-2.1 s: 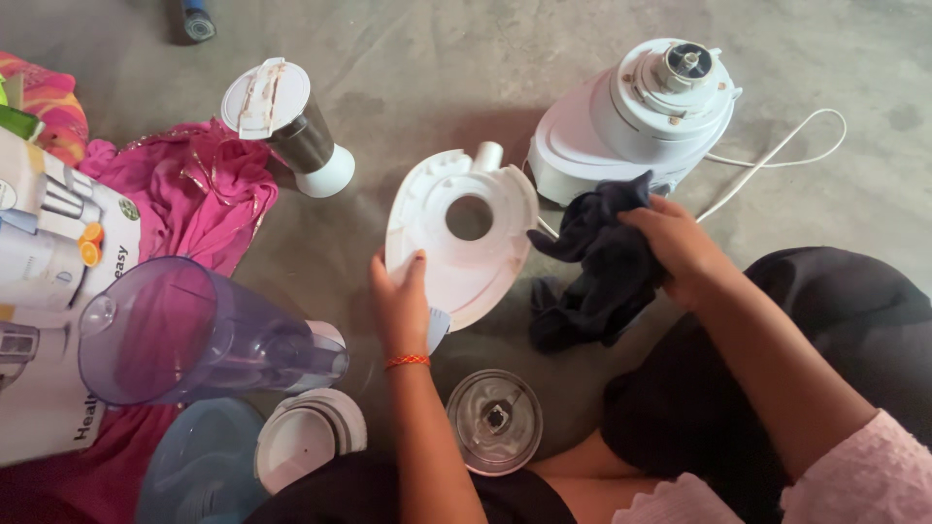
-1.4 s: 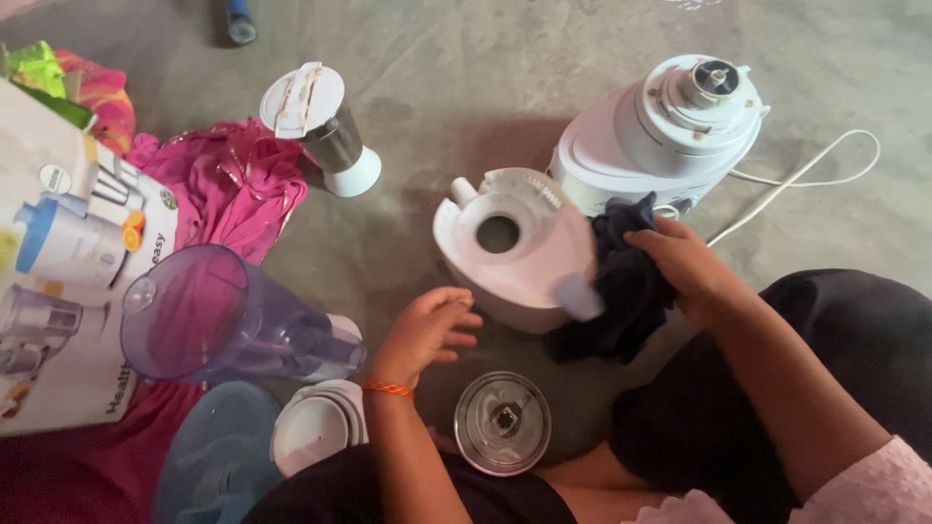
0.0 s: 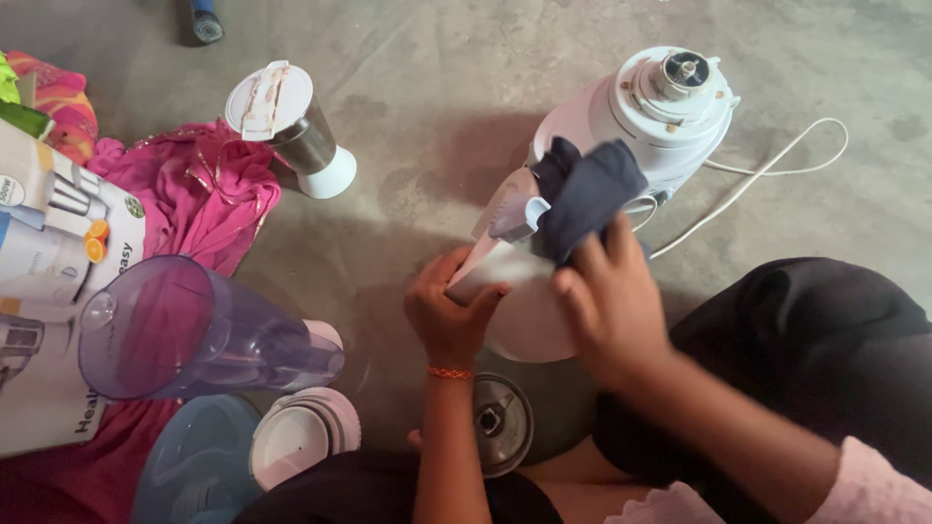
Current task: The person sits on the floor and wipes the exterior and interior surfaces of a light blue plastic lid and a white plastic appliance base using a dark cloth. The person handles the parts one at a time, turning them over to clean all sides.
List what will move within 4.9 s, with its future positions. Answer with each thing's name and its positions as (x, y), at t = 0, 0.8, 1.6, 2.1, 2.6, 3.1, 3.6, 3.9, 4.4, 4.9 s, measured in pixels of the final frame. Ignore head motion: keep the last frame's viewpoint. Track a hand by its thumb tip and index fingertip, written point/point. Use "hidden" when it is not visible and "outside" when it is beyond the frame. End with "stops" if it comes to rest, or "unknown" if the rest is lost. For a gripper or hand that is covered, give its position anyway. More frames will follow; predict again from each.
white plastic juicer housing with blue spout: (517, 269) (530, 268) (555, 263) (542, 250) (537, 239) (541, 237) (536, 238) (534, 237) (532, 239) (526, 242)
dark navy cloth: (587, 196) (587, 189) (619, 194) (671, 256) (575, 323) (573, 327) (570, 324) (565, 331) (559, 328) (556, 331)
left hand: (518, 282)/(476, 256) (480, 263)/(470, 252) (556, 263)/(495, 205) (534, 237)/(476, 197) (529, 236)/(467, 200) (537, 238)/(473, 199) (532, 239)/(471, 195) (528, 237)/(476, 196) (523, 240)/(475, 201) (515, 241)/(474, 207)
right hand: (552, 285)/(563, 222) (594, 231)/(596, 196) (619, 204)/(609, 193) (670, 196)/(675, 192) (567, 296)/(562, 268) (567, 284)/(563, 260) (565, 276)/(555, 253) (564, 284)/(558, 266) (557, 276)/(546, 254) (555, 284)/(548, 266)

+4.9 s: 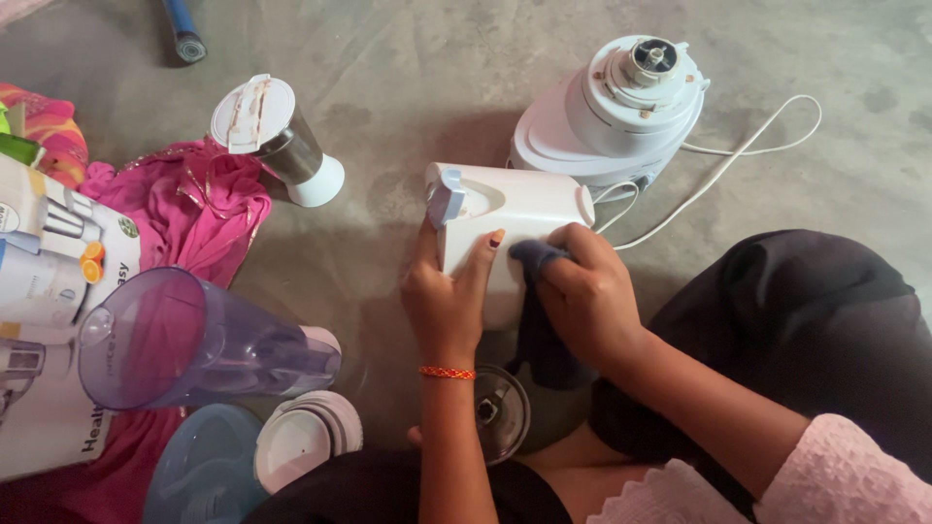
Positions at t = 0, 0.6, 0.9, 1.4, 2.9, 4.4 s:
white plastic juicer housing with blue spout: (507, 233) (507, 226) (499, 232) (503, 227) (516, 237) (546, 298)
dark navy cloth: (542, 317) (545, 301) (522, 327) (524, 321) (565, 268) (614, 302)
left hand: (496, 232)/(454, 202) (494, 231)/(450, 201) (483, 233)/(446, 209) (476, 229)/(437, 199) (471, 239)/(444, 207) (519, 304)/(498, 250)
right hand: (538, 272)/(530, 254) (541, 257)/(537, 248) (521, 296)/(512, 289) (526, 283)/(506, 263) (485, 353)/(505, 311) (540, 231)/(516, 213)

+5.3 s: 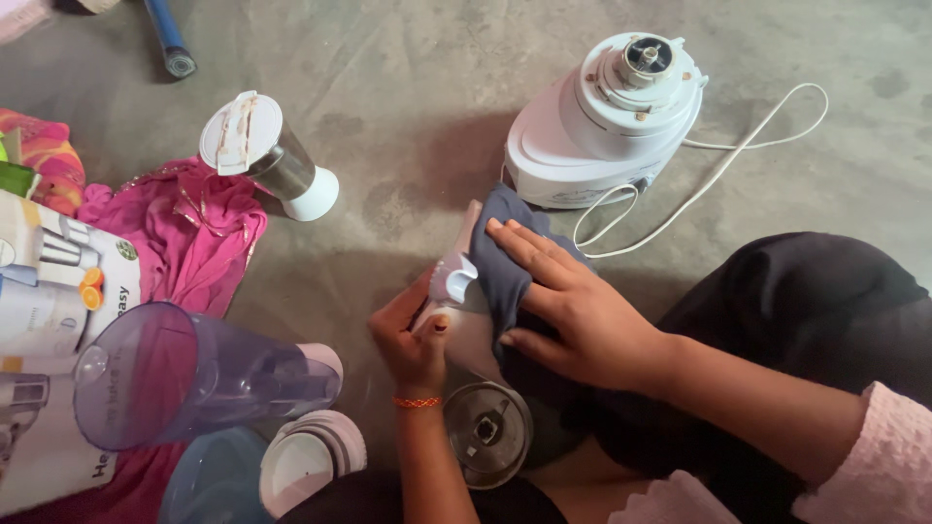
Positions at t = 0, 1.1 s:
right hand: (510, 343)/(500, 291) (521, 347)/(514, 310)

